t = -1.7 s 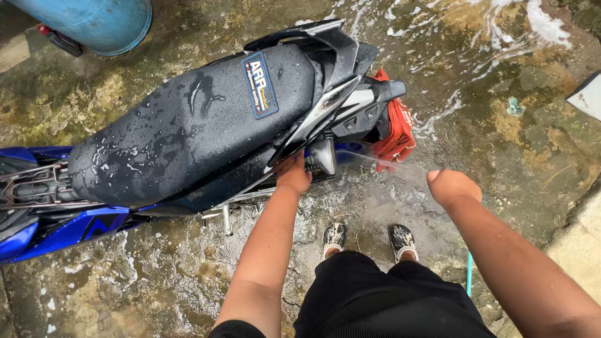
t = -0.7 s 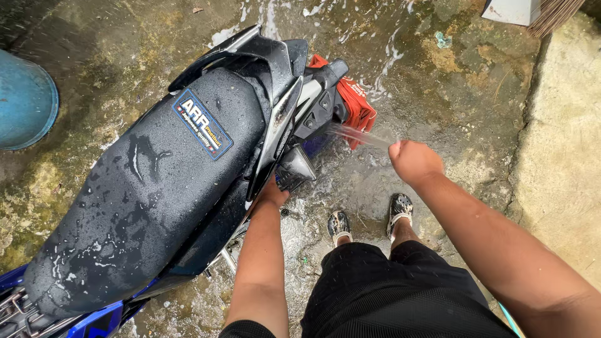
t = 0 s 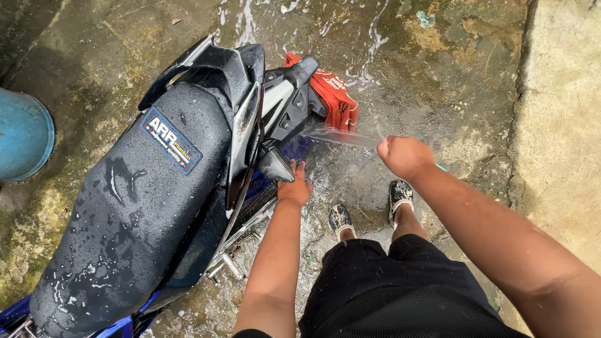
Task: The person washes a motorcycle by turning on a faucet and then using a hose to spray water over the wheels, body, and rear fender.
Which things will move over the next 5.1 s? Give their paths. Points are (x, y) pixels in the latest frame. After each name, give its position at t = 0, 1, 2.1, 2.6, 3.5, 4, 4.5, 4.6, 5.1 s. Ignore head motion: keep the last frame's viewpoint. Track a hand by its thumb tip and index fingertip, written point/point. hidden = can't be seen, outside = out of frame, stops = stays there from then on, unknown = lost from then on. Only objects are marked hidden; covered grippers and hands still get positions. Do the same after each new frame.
teal garden hose: (441, 168) (558, 219) (454, 158) (453, 161) (476, 169) (479, 177) (465, 172) (461, 174) (450, 179)
left hand: (309, 185)/(300, 163) (342, 152)/(325, 145) (297, 159)/(285, 139) (291, 181)/(265, 163) (297, 183)/(283, 153) (317, 171)/(309, 148) (283, 191)/(260, 177) (282, 196)/(251, 182) (296, 207)/(273, 186)
right hand: (384, 145)/(389, 152) (421, 112)/(421, 120) (361, 143)/(365, 153) (362, 148)/(367, 156) (371, 161)/(376, 169) (368, 161)/(372, 171) (371, 158)/(375, 169) (370, 161)/(373, 171) (360, 167)/(364, 174)

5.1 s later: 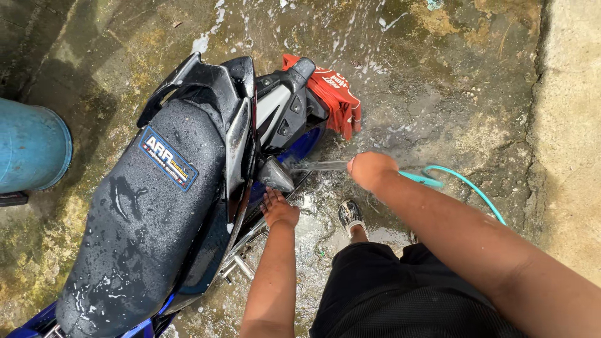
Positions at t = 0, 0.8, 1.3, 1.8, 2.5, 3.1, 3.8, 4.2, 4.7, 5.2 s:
teal garden hose: (449, 171) (463, 163) (472, 161) (579, 253) (498, 51) (494, 100) (420, 243) (428, 242) (477, 151) outside
left hand: (296, 206)/(272, 188) (297, 177)/(283, 149) (291, 206)/(255, 184) (332, 167)/(323, 153) (275, 144)/(283, 146) (345, 274)/(341, 267) (380, 229)/(386, 219) (418, 240)/(425, 234) (467, 203)/(442, 189) (424, 247)/(408, 232)
right hand: (353, 164)/(359, 170) (377, 146)/(382, 155) (387, 143)/(392, 152) (389, 119)/(400, 128) outside (327, 30)/(336, 19) (321, 245)/(333, 246) (320, 227)/(305, 230) (399, 81)/(411, 104) outside

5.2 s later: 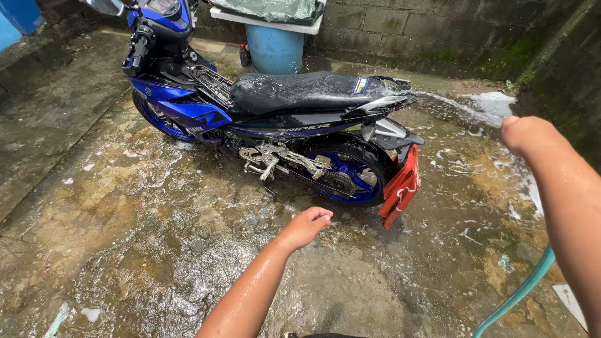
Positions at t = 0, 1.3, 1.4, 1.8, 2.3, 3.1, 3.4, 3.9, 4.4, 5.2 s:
teal garden hose: (521, 293) (472, 253) (468, 250) (464, 249) (459, 244) (410, 222) (403, 217) (405, 218) (409, 222) (416, 216)
left hand: (328, 218)/(331, 215) (300, 204)/(303, 199) (300, 205)/(303, 200) (300, 205)/(303, 201) (296, 205)/(298, 200) (284, 208)/(287, 203) (277, 210)/(281, 205) (275, 210)/(277, 205) (274, 208)/(276, 203) (264, 201)/(268, 195)
right hand: (510, 119)/(519, 132) (455, 116)/(464, 128) (462, 113)/(470, 125) (449, 107)/(458, 119) (441, 107)/(448, 119) (405, 109)/(404, 123) (392, 106)/(393, 122) (389, 107)/(390, 122) (401, 105)/(400, 118) (409, 105)/(407, 120)

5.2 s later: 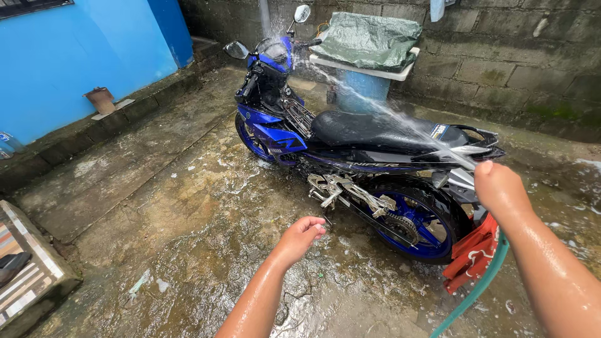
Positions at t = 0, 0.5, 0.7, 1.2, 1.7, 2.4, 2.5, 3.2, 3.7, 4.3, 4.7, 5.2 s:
teal garden hose: (482, 284) (481, 284) (479, 284) (479, 286) (429, 241) (373, 241) (360, 235) (343, 197) (342, 182) (316, 202) (281, 204) (262, 220)
left hand: (319, 226)/(324, 222) (319, 227)/(324, 223) (320, 227)/(326, 224) (322, 222)/(327, 218) (316, 217)/(321, 213) (232, 196)/(240, 191) (220, 187)/(229, 183) (218, 153)/(225, 150) (219, 144)/(226, 142) (200, 131)/(209, 130) (203, 139)/(212, 138) (190, 164)/(198, 163)
right hand: (486, 162)/(485, 177) (486, 161)/(483, 177) (485, 160)/(483, 175) (485, 158)/(481, 175) (446, 193)/(438, 197) (361, 155)/(363, 167) (360, 146)/(361, 160) (359, 129)/(354, 140) (354, 122)/(349, 131) (330, 142)/(330, 154) (294, 140)/(296, 152) (285, 163)/(280, 170)

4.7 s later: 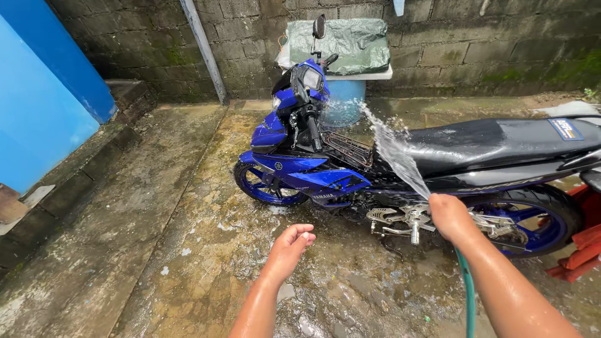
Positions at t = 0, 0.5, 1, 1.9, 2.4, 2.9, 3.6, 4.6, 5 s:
teal garden hose: (470, 293) (455, 327) outside outside (274, 312) (278, 284) (227, 330) outside (219, 246)
left hand: (307, 235)/(312, 228) (292, 277)/(298, 269) (336, 311)/(341, 304) (211, 315)/(222, 309) (186, 292)/(198, 285) (166, 266)/(177, 261) (146, 266)/(158, 265) (228, 258)/(238, 263) (219, 256)/(228, 258)
right hand: (434, 196)/(434, 209) (435, 230)/(432, 243) (477, 305)/(472, 319) (338, 276)/(329, 287) (302, 226)/(295, 232) (283, 209)/(278, 216) (248, 261)/(241, 269) (219, 208)/(214, 220) (228, 211)/(230, 222)

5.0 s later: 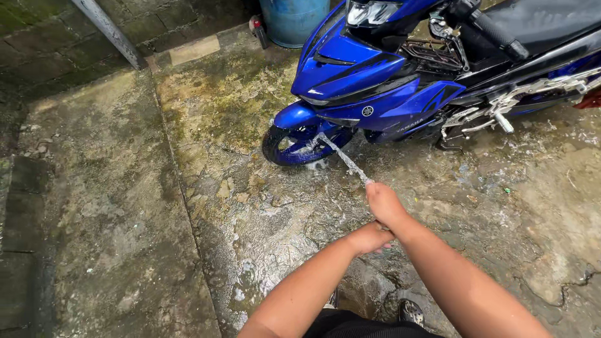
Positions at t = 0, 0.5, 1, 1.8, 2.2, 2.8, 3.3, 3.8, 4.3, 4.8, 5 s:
teal garden hose: (383, 225) outside outside (463, 312) (435, 293) (418, 292) (412, 294) (460, 264) (533, 217) outside outside
left hand: (396, 235)/(395, 230) (327, 226)/(332, 226) (322, 212)/(329, 212) (310, 212)/(317, 212) (303, 211)/(310, 209) (298, 217)/(306, 216) (295, 217)/(303, 216) (303, 210)/(310, 210) (316, 180)/(323, 178) (419, 75)/(424, 76) (463, 44)/(469, 46)
right hand: (367, 184)/(369, 195) (395, 199)/(398, 211) (388, 202)/(391, 213) (394, 194)/(396, 203) (428, 209)/(426, 221) (422, 218)/(422, 231) (421, 224)/(416, 238) (453, 137)/(456, 152) (580, 29)/(584, 63) (584, 51)/(586, 81) (563, 62)/(568, 87)

